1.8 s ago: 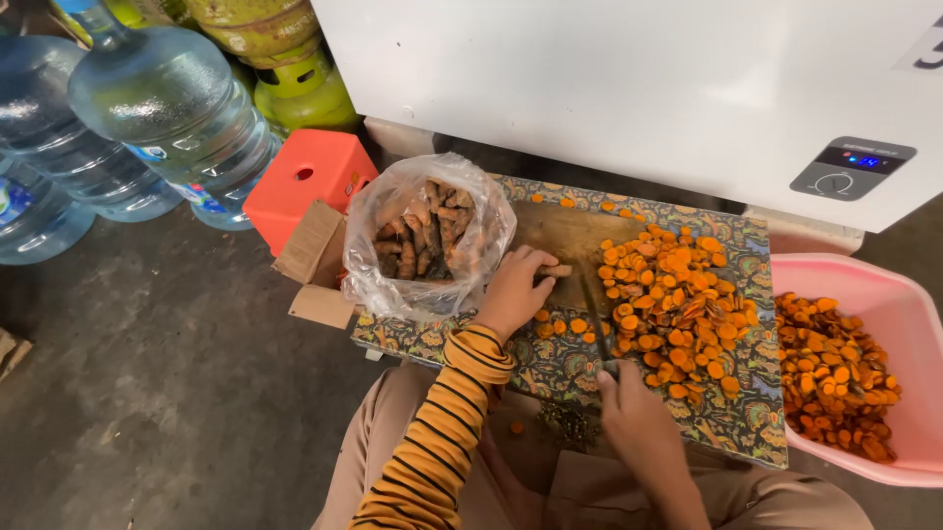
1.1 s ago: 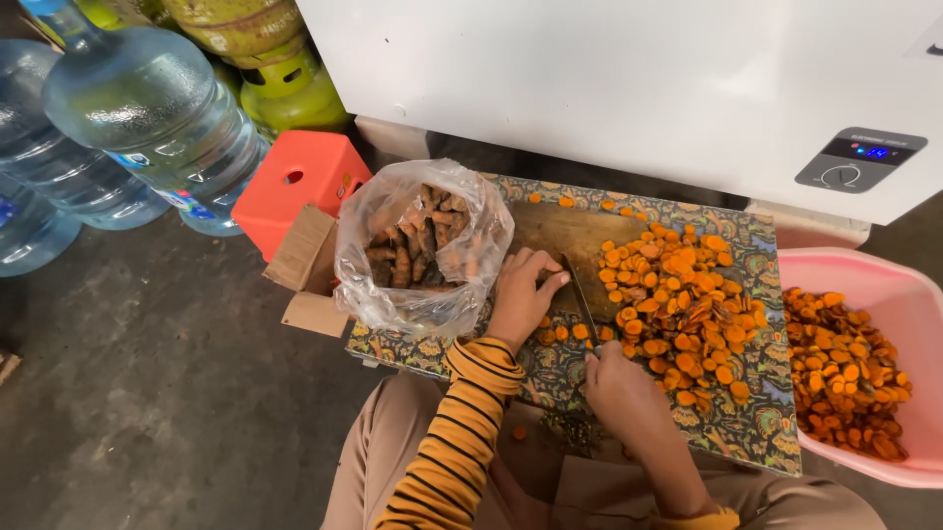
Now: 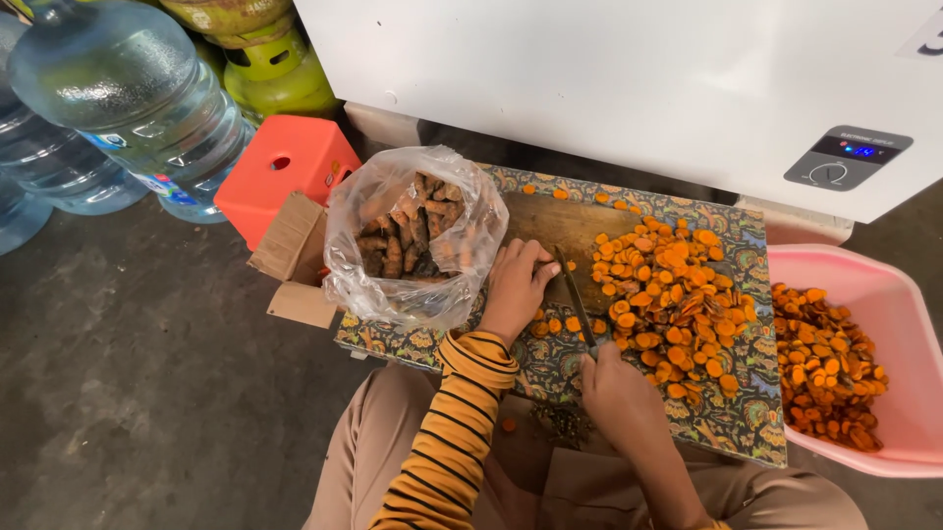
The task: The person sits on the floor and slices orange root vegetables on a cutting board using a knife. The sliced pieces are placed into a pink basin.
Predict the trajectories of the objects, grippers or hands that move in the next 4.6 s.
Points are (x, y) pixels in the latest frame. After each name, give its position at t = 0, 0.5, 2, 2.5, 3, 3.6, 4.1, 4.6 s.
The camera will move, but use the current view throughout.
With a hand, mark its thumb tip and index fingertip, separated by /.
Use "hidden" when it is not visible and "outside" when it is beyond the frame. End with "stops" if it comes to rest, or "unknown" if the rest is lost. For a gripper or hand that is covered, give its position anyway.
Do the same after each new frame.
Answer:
kitchen knife with black handle: (579, 306) (578, 309) (571, 302) (567, 296) (564, 292) stops
right hand: (580, 358)/(596, 376) (579, 362)/(597, 381) (577, 349)/(592, 366) (570, 346)/(588, 362) (566, 340)/(582, 345) (567, 342)/(582, 345) (565, 342)/(582, 357) (562, 335)/(577, 350)

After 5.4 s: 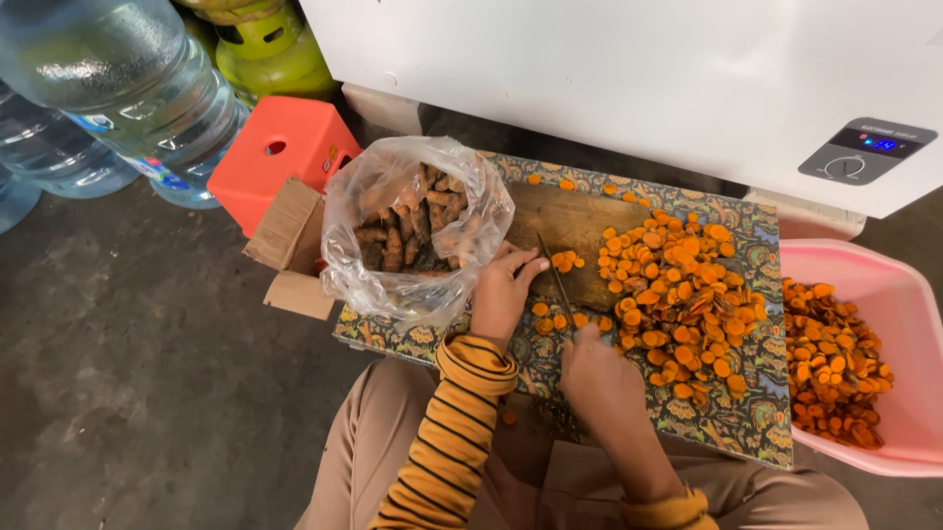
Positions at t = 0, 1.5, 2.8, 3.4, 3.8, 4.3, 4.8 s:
kitchen knife with black handle: (563, 294) (574, 288) (570, 297) (570, 298) (570, 287) (571, 294) (585, 285)
right hand: (566, 346)/(581, 353) (572, 339)/(586, 354) (575, 346)/(589, 363) (574, 347)/(590, 366) (573, 331)/(586, 349) (574, 345)/(592, 365) (585, 330)/(593, 349)

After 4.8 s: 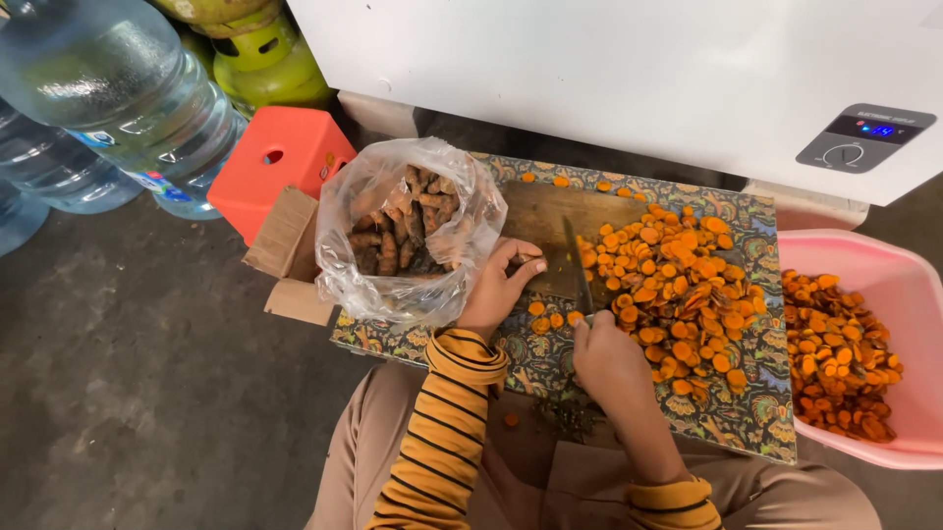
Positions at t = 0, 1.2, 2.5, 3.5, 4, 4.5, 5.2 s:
kitchen knife with black handle: (581, 277) (559, 283) (572, 277) (559, 278) (564, 284) (574, 282) (568, 288)

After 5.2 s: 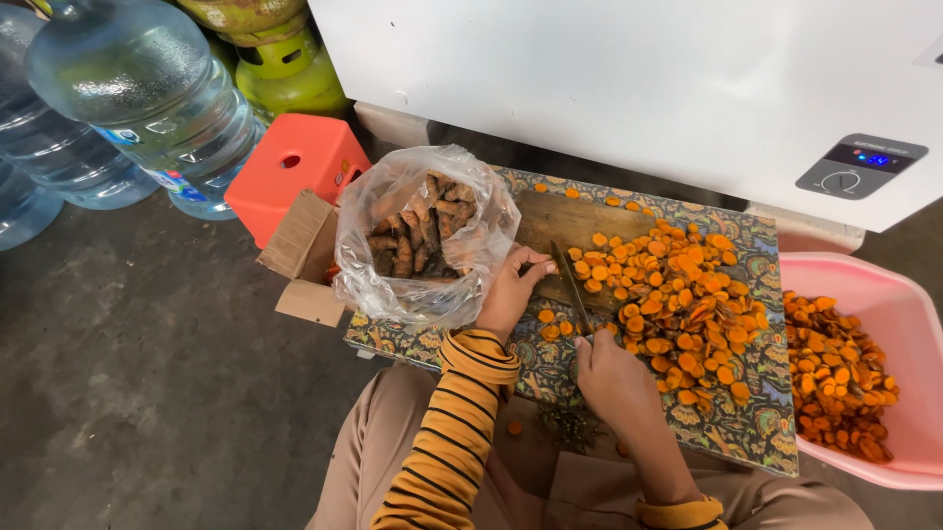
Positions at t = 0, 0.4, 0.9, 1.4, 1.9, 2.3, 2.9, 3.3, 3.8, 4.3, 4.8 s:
kitchen knife with black handle: (576, 299) (583, 327) (587, 316) (579, 300) (585, 306) (577, 298) (580, 301) (578, 299) (571, 298) (571, 298) (574, 309)
right hand: (577, 342)/(591, 364) (584, 367)/(600, 394) (590, 367)/(608, 391) (585, 345)/(600, 360) (590, 356)/(612, 379) (580, 343)/(596, 357) (586, 351)/(604, 375) (584, 346)/(601, 370) (580, 341)/(593, 363) (579, 343)/(592, 366) (581, 349)/(592, 370)

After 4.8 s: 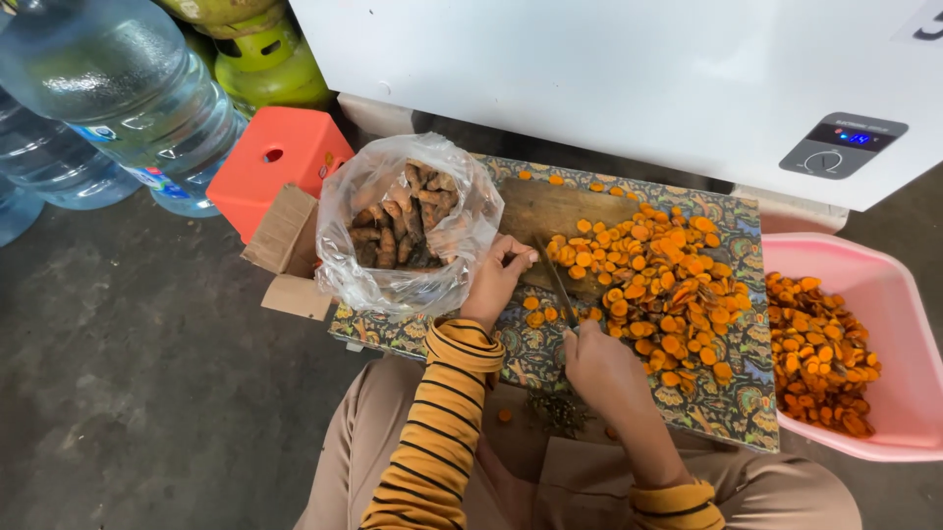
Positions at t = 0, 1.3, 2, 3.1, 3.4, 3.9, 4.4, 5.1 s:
kitchen knife with black handle: (561, 293) (560, 287) (557, 295) (638, 297) (634, 298) (636, 303) (591, 295) (573, 287)
turmeric root: hidden hidden hidden hidden (382, 203) (532, 254) (549, 272) (542, 263)
left hand: (537, 252)/(532, 255) (533, 250)/(529, 259) (536, 255)/(532, 256) (518, 247)/(516, 230) (418, 207)/(378, 190) (523, 277)/(534, 250) (569, 270)/(547, 266) (559, 257)/(541, 259)
right hand: (569, 333)/(581, 354) (567, 335)/(584, 357) (565, 333)/(576, 353) (620, 319)/(612, 330) (615, 328)/(608, 338) (625, 334)/(606, 334) (594, 343)/(599, 311) (581, 336)/(592, 343)

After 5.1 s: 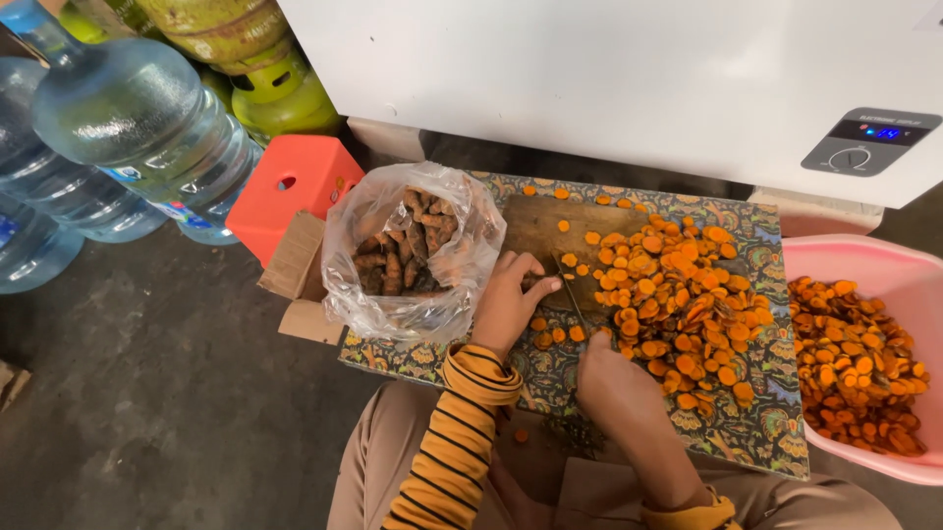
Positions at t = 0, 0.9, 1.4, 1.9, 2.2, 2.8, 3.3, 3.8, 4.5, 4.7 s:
kitchen knife with black handle: (575, 305) (582, 325) (571, 304) (578, 324) (577, 322) (571, 317) (574, 321) (574, 329) (570, 329) (565, 315)
right hand: (583, 356)/(596, 361) (586, 381)/(605, 376) (587, 362)/(600, 345) (584, 378)/(603, 371) (583, 373)/(597, 385) (591, 378)/(600, 359) (583, 377)/(600, 371) (581, 381)/(600, 384) (576, 378)/(591, 393) (583, 372)/(591, 368)

